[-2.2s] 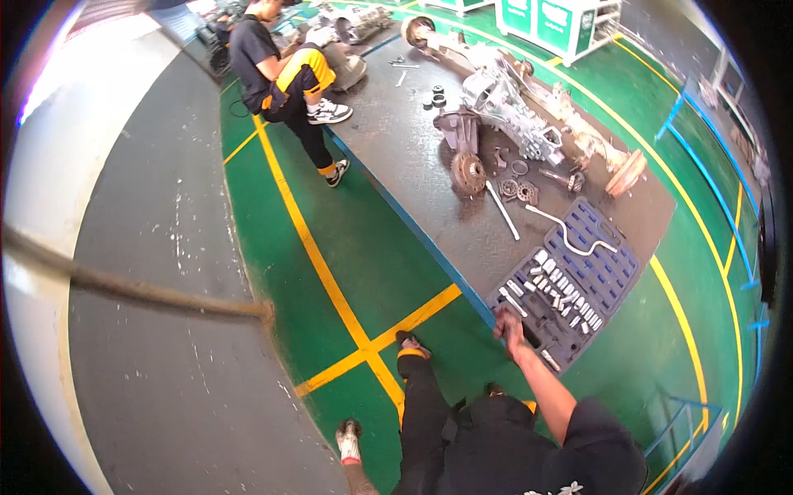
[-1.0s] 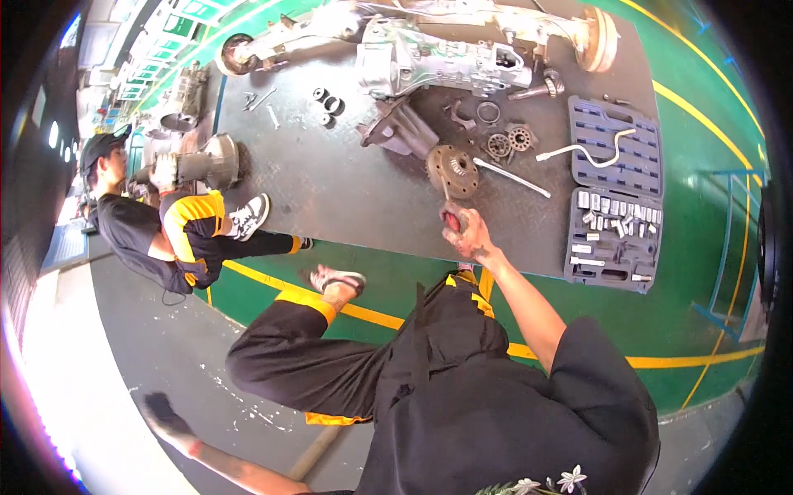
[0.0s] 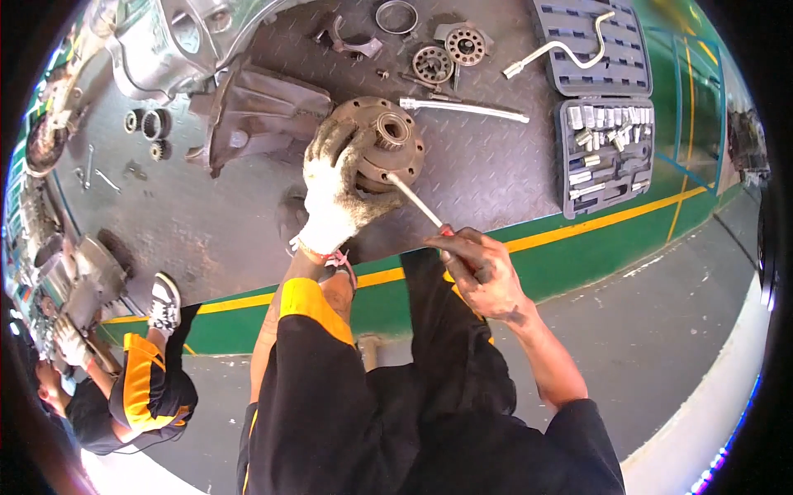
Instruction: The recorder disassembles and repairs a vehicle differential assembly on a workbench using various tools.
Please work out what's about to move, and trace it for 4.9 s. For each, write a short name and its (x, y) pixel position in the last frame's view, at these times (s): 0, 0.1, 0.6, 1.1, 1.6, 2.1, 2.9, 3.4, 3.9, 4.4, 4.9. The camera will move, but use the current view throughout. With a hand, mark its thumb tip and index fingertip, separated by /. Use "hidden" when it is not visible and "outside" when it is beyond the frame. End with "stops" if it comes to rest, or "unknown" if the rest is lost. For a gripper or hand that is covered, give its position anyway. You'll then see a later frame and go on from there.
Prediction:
red-handled screwdriver: (440, 226) (449, 216) (453, 199) (454, 194) (451, 211) (434, 234) (549, 242) (532, 244) (543, 252) (511, 254) (484, 197)
rusty differential with ring gear: (375, 145) (381, 145) (384, 145) (383, 146) (379, 153) (372, 154) (402, 174) (389, 167) (384, 169) (380, 156) (359, 119)
left hand: (397, 192)/(372, 131) (404, 188)/(377, 130) (407, 184)/(373, 126) (410, 181)/(356, 116) (399, 201)/(337, 136) (375, 173)/(352, 140) (416, 181)/(409, 154) (413, 179)/(399, 151) (408, 180)/(388, 150) (376, 161)/(374, 136) (356, 126)/(349, 94)
right hand: (448, 257)/(432, 241) (459, 247)/(441, 232) (477, 227)/(454, 221) (474, 215)/(454, 214) (466, 234)/(444, 227) (448, 253)/(439, 245) (636, 298)/(600, 281) (580, 258)/(519, 258) (595, 264)/(549, 254) (555, 270)/(496, 248) (525, 195)/(463, 180)

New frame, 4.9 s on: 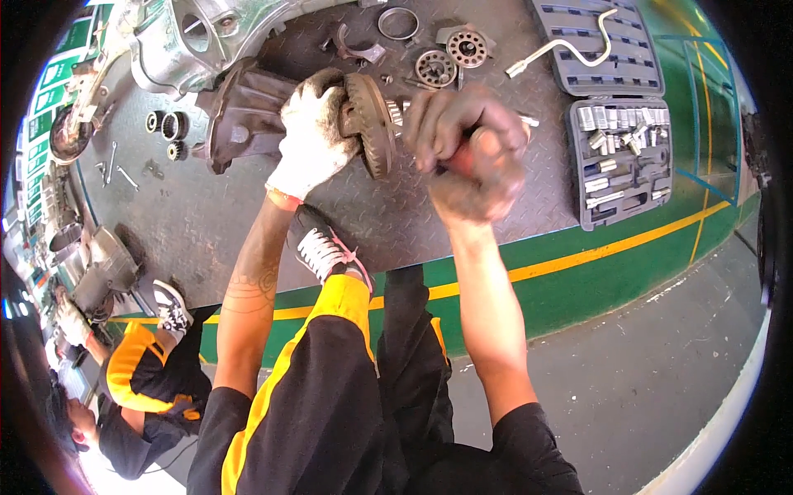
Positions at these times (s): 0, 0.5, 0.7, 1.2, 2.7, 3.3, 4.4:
red-handled screwdriver: (456, 158) (437, 111) (431, 106) (453, 98) (317, 200) (362, 178) (361, 159)
rusty differential with ring gear: (363, 124) (367, 133) (368, 129) (375, 121) (356, 154) (364, 133) (314, 140)
silver L-shaped socket wrench: (525, 121) (525, 121) (525, 121) (525, 121) (525, 121) (475, 138) (544, 342)
left hand: (354, 125)/(347, 93) (353, 139)/(358, 107) (362, 139)/(362, 103) (364, 135)/(367, 94) (373, 180)/(362, 158) (375, 167)/(368, 154) (368, 145)/(354, 127)
right hand: (496, 141)/(439, 149) (497, 71)/(446, 96) (499, 58)/(450, 85) (525, 61)/(473, 78) (415, 129)/(353, 115) (496, 175)/(500, 164) (483, 369)/(494, 350)

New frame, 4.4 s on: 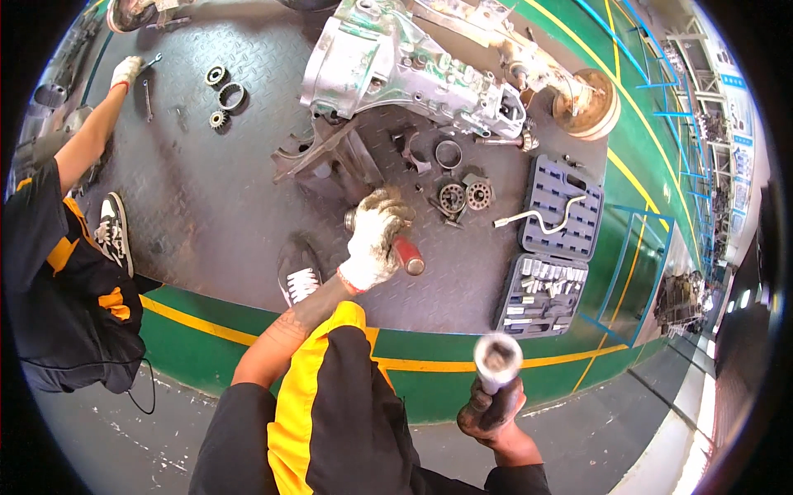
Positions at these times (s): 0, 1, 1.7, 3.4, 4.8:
silver L-shaped socket wrench: (496, 377) (508, 355) (522, 344) (446, 306) (537, 393)
right hand: (469, 385)/(479, 373) (476, 377)/(475, 372) (485, 369)/(479, 372) (441, 348)/(454, 359) (475, 406)/(476, 397)

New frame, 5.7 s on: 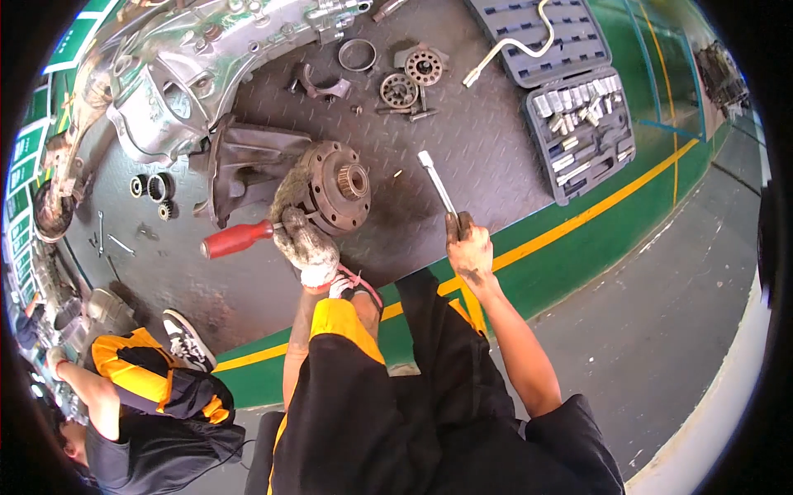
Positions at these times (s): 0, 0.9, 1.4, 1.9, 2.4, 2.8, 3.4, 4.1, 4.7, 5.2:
red-handled screwdriver: (254, 233) (305, 222) (383, 177) (400, 171) (406, 181) (411, 190) (418, 205) (389, 191) (373, 183) (384, 166)
rusty differential with ring gear: (331, 188) (335, 174) (348, 177) (353, 163) (362, 163) (354, 155) (353, 161) (359, 158) (328, 149) (323, 148)
silver L-shaped socket wrench: (441, 192) (420, 193) (387, 196) (387, 196) (387, 196) (387, 196) (387, 196) (412, 197) (418, 197) (606, 399)
left hand: (301, 218)/(285, 202) (382, 165)/(373, 148) (386, 210)/(344, 130) (364, 164)/(334, 120) (384, 207)/(344, 157) (393, 177)/(335, 112) (393, 188)/(342, 114) (391, 176)/(360, 120) (386, 174)/(372, 150) (383, 175)/(381, 145)
right hand: (450, 219)/(458, 226) (282, 218)/(285, 206) (429, 127)/(433, 177) (421, 168)/(437, 193) (301, 260)/(305, 255) (363, 206)/(365, 218) (476, 189)/(442, 218) (447, 178)/(416, 200) (441, 232)/(449, 221) (512, 353)/(515, 350)

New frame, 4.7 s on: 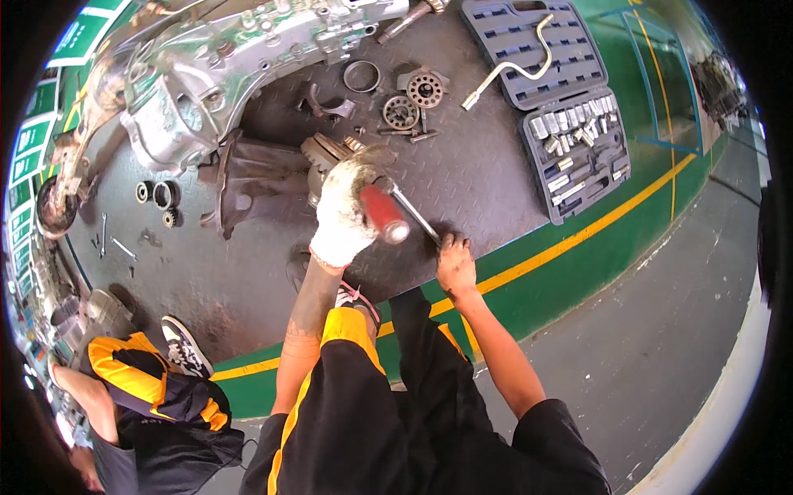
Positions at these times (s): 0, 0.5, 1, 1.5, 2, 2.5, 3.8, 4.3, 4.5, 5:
red-handled screwdriver: (375, 202) (366, 194) (360, 198) (365, 195) (358, 200) (364, 183) (362, 198) (430, 213) (415, 219) (415, 219)
rusty differential with ring gear: (335, 168) (330, 167) (329, 172) (329, 169) (327, 169) (325, 157) (329, 168) (365, 167) (350, 180) (337, 175)
silver L-shaped socket wrench: (419, 217) (594, 404) (592, 384) (430, 272) (509, 278) (591, 381) (432, 279) (456, 202) (426, 197) (418, 176)
left hand: (388, 193)/(376, 170) (386, 194)/(384, 166) (388, 196)/(383, 165) (384, 196)/(382, 167) (381, 195)/(380, 171) (383, 192)/(382, 166) (382, 197)/(381, 168) (383, 177)/(379, 155) (371, 173)/(371, 158) (360, 210)/(308, 174)
right hand: (440, 250)/(448, 240) (504, 363)/(507, 360) (499, 369)/(498, 370) (471, 332)/(478, 342) (504, 338)/(497, 352) (502, 373)/(499, 370) (463, 334)/(469, 348) (463, 250)/(465, 241) (443, 235)/(447, 235) (377, 211)/(388, 176)

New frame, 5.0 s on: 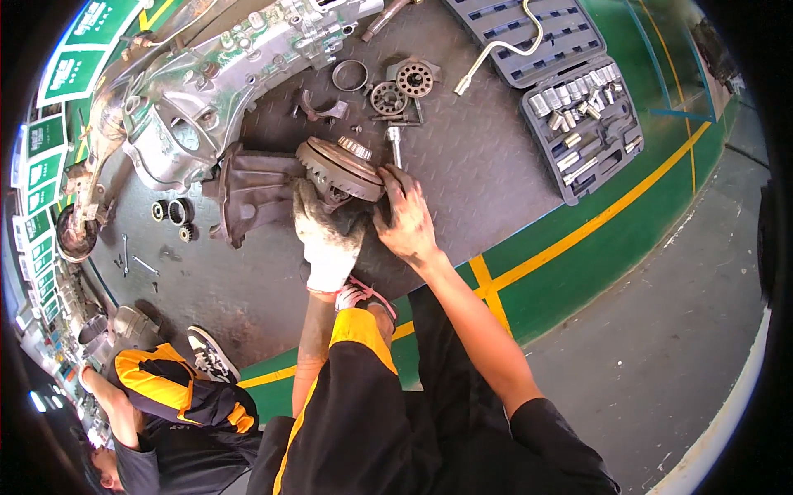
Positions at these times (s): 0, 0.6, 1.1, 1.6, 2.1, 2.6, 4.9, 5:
red-handled screwdriver: (420, 210) (420, 210) (420, 210) (420, 210) (432, 245) (394, 241) (371, 158) (368, 163)
rusty differential with ring gear: (338, 173) (360, 182) (369, 180) (388, 169) (366, 181) (350, 195) (337, 171) (334, 174)
silver L-shaped socket wrench: (396, 155) (396, 155) (396, 155) (396, 155) (396, 155) (396, 155) (598, 224) (458, 205)
left hand: (364, 206)/(307, 175) (373, 216)/(334, 177) (391, 219)/(348, 151) (400, 201)/(381, 128) (389, 218)/(345, 158) (384, 226)/(324, 178) (372, 169)/(359, 147) (376, 176)/(358, 155)
right hand: (384, 206)/(390, 169) (362, 217)/(382, 194) (411, 241)/(408, 212) (424, 229)/(429, 218) (426, 256)/(438, 244) (410, 257)/(403, 243) (531, 312)/(529, 316) (494, 294)/(502, 303)

